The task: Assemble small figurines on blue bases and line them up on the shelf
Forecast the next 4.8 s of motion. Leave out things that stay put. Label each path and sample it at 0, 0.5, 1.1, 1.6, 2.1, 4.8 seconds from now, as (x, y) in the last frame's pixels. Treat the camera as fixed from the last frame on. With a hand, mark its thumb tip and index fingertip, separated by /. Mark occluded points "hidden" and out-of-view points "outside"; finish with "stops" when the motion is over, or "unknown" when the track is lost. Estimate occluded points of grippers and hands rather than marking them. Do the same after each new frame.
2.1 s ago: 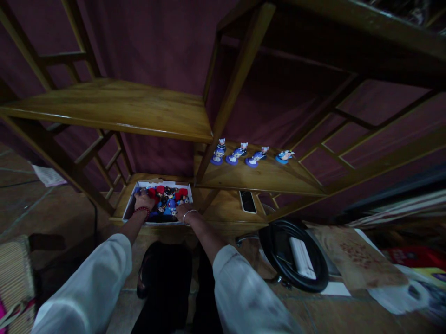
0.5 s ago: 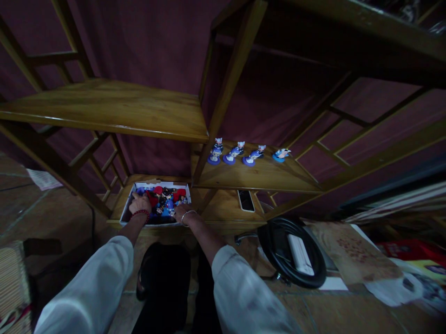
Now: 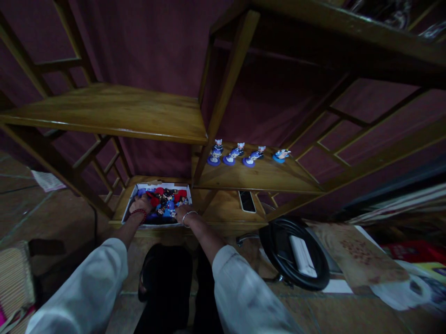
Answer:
left hand: (158, 201)/(147, 197) (151, 200)/(152, 198) (157, 205)/(158, 201) (166, 210)/(167, 206) unknown
right hand: (176, 218)/(177, 216) (177, 218)/(177, 215) (177, 215)/(176, 214) (177, 213)/(174, 210) (174, 218)/(172, 208) (177, 217)/(176, 209)

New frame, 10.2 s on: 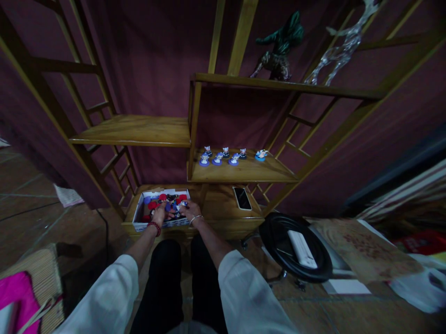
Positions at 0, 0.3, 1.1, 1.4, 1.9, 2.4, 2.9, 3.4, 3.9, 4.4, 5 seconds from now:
round blue-purple base: (167, 207) (171, 209) (181, 213) (186, 214) (192, 217) stops
small white and blue figurine: (183, 206) (182, 204) (189, 206) (193, 208) (199, 211) stops
left hand: (166, 200)/(172, 204) (166, 199)/(174, 210) (179, 202)/(184, 215) (183, 204)/(190, 216) (189, 211)/(198, 218) (190, 209)/(197, 219) stops
right hand: (181, 206)/(180, 203) (179, 206)/(179, 202) (186, 209)/(186, 204) (192, 210)/(192, 205) (198, 213)/(197, 207) stops

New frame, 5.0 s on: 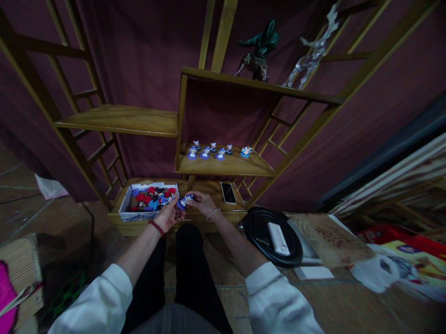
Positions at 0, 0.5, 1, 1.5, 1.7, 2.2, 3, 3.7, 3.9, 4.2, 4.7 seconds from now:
round blue-purple base: (181, 205) (180, 209) (181, 212) stops
small white and blue figurine: (187, 199) (185, 202) (183, 207) stops
left hand: (178, 197)/(185, 206) (178, 202)/(186, 208) (180, 206)/(186, 209) stops
right hand: (186, 202)/(185, 196) (185, 206)/(181, 200) (184, 210)/(179, 206) (184, 211)/(180, 207) (184, 210)/(181, 205) (185, 209)/(184, 202) (184, 209)/(185, 203) (185, 211)/(179, 208) stops

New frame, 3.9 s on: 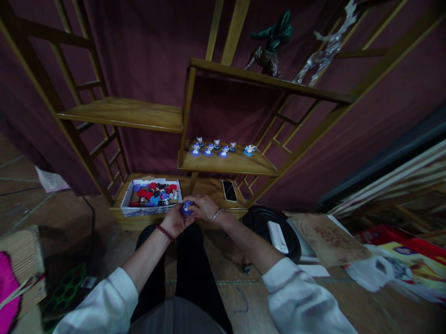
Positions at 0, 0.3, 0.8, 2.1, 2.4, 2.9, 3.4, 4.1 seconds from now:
right hand: (188, 207)/(182, 203) (188, 207)/(182, 202) (188, 208)/(184, 202) (191, 204)/(188, 198) stops

